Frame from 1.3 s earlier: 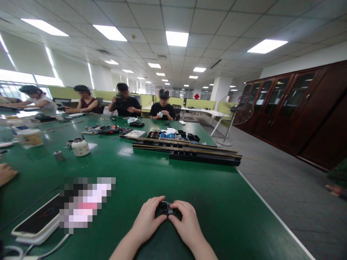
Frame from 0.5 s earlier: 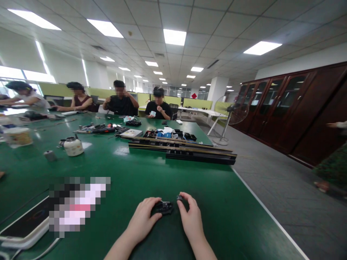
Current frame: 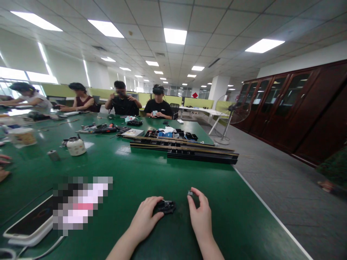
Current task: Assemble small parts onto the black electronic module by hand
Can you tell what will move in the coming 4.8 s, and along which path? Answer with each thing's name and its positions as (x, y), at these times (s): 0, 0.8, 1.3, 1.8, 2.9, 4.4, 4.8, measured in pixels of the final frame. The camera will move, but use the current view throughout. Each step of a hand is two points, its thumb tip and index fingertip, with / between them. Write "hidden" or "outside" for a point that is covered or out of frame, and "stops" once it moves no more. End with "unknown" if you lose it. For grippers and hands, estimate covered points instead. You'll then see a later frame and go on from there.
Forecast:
small silver connector part: (190, 194) (168, 209) (168, 207) (167, 206) (167, 206) (171, 204) (186, 196)
right hand: (191, 196)/(191, 190) (169, 215)/(167, 209) (174, 215)/(170, 202) (174, 212)/(171, 201) (174, 212)/(171, 203) (175, 209)/(171, 203) (188, 199)/(187, 192)

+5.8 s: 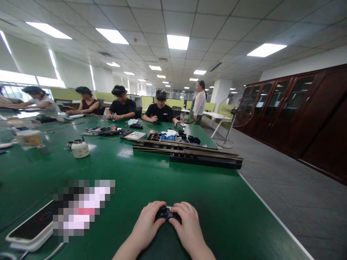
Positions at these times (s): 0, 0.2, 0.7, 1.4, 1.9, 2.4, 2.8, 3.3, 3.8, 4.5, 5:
black electronic module: (166, 213) (166, 213) (168, 210) (168, 203) (167, 207) (166, 205) (165, 204) (164, 206) (165, 208) (167, 207) (166, 206)
small silver connector part: (170, 212) (171, 213) (170, 210) (170, 204) (171, 206) (182, 199) (201, 192) (174, 206) (169, 210) (168, 207) (167, 206)
left hand: (162, 219)/(167, 206) (162, 219)/(167, 206) (164, 216)/(166, 199) (161, 191)/(168, 187) (163, 192)/(171, 195) (161, 192)/(168, 196) (161, 192)/(167, 195) (161, 192)/(167, 197) (162, 196)/(166, 201) (162, 195)/(169, 197) (161, 195)/(168, 196)
right hand: (172, 220)/(169, 213) (173, 220)/(169, 213) (177, 216)/(175, 205) (176, 211)/(175, 200) (174, 214)/(171, 204) (183, 203)/(182, 196) (200, 195)/(202, 188) (175, 211)/(173, 204) (170, 217)/(165, 208) (174, 214)/(171, 203) (174, 212)/(172, 201)

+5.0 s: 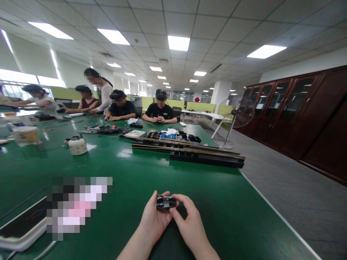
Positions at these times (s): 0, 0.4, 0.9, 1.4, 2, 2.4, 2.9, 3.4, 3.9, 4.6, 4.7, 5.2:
small silver connector part: (166, 203) (166, 203) (168, 202) (167, 202) (167, 204) (168, 201) (171, 199) (172, 203) (173, 203) (203, 190) (206, 190) (192, 195)
right hand: (174, 210)/(172, 197) (173, 211)/(173, 197) (176, 210)/(177, 195) (174, 210)/(174, 195) (174, 212)/(173, 196) (175, 210)/(175, 194) (175, 209)/(174, 197) (174, 211)/(171, 200) (174, 207)/(172, 200) (203, 191)/(203, 187) (206, 191)/(206, 186) (192, 196)/(194, 189)

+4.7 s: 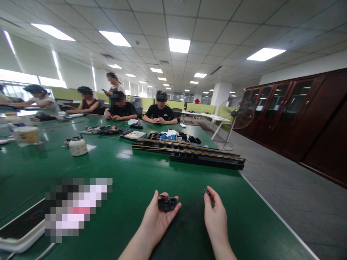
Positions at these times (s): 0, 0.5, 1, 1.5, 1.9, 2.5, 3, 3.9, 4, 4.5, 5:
black electronic module: (168, 204) (167, 203) (166, 204) (167, 206) (169, 205) (171, 207) (166, 210) stops
small silver connector part: (207, 191) (192, 197) (174, 204) (170, 206) (171, 205) (172, 207) (168, 209) (167, 209) (168, 210) (170, 207) (187, 197)
left hand: (161, 191)/(165, 196) (161, 191)/(166, 196) (162, 192)/(168, 196) (162, 193)/(168, 198) (164, 193)/(169, 197) (168, 197)/(167, 193) (160, 217)/(165, 206) (160, 218)/(165, 206) (160, 220)/(164, 206) (160, 216)/(164, 203) (159, 216)/(163, 201)
right hand: (207, 193)/(207, 188) (192, 198)/(195, 191) (175, 209)/(172, 202) (173, 214)/(169, 204) (177, 213)/(174, 197) (176, 212)/(176, 197) (172, 216)/(169, 204) (170, 214)/(168, 207) (170, 214)/(167, 210) (173, 210)/(170, 204) (187, 199)/(186, 196)

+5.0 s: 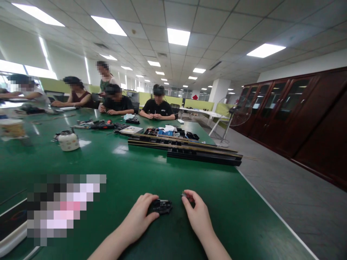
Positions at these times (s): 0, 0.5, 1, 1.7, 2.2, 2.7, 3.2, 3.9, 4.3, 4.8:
small silver connector part: (184, 194) (185, 192) (165, 206) (163, 206) (162, 207) (164, 208) (163, 207) (173, 199) (190, 191) (176, 202)
right hand: (184, 197)/(183, 193) (186, 196)/(185, 190) (166, 210)/(163, 203) (166, 215)/(162, 204) (167, 214)/(163, 203) (166, 213)/(164, 208) (166, 213)/(164, 207) (176, 202)/(173, 195) (191, 194)/(190, 187) (177, 205)/(175, 200)

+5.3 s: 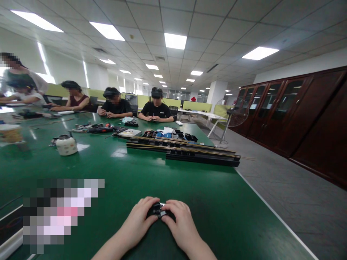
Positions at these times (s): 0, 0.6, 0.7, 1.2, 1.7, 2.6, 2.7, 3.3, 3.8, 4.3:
right hand: (165, 217)/(161, 211) (165, 220)/(162, 211) (166, 221)/(163, 209) (169, 215)/(166, 205) (169, 214)/(164, 204) (169, 213)/(164, 201) (169, 213)/(165, 201) (171, 212)/(164, 206) stops

